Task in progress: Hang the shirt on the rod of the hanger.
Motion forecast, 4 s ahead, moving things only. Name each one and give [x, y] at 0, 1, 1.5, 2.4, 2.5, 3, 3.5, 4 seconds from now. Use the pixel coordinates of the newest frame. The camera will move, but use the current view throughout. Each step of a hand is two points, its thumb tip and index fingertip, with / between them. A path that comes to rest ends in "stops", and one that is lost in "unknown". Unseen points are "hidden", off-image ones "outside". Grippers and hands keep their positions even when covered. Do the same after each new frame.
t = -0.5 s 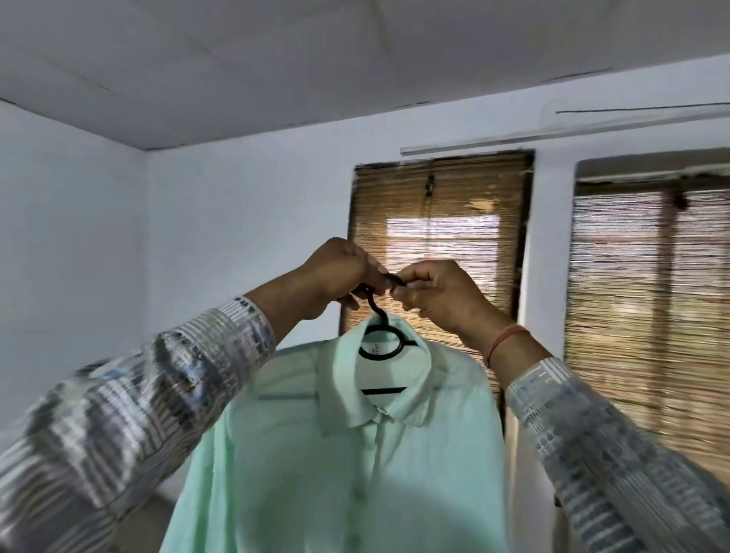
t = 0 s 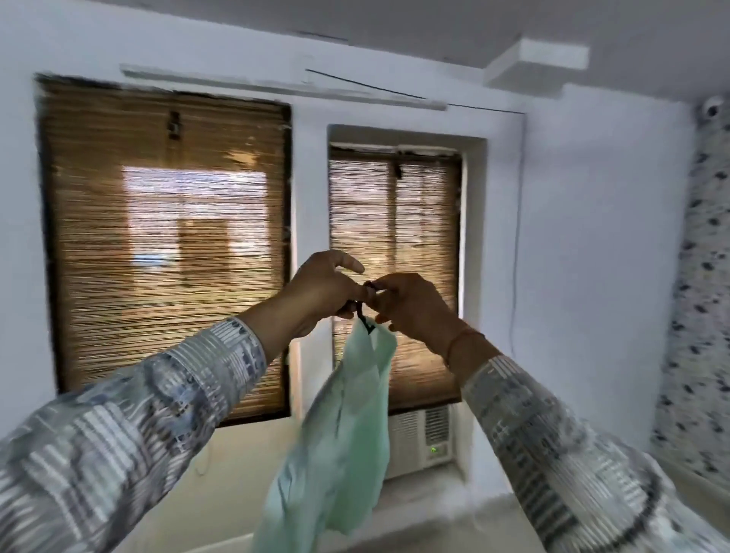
mint green shirt on black hanger: [340, 439] [693, 389] outside outside outside outside outside outside
left hand: [370, 297]/[360, 275] [707, 286]/[697, 278] outside outside outside outside outside outside
right hand: [367, 299]/[364, 297] [677, 314]/[691, 309] outside outside outside outside outside outside

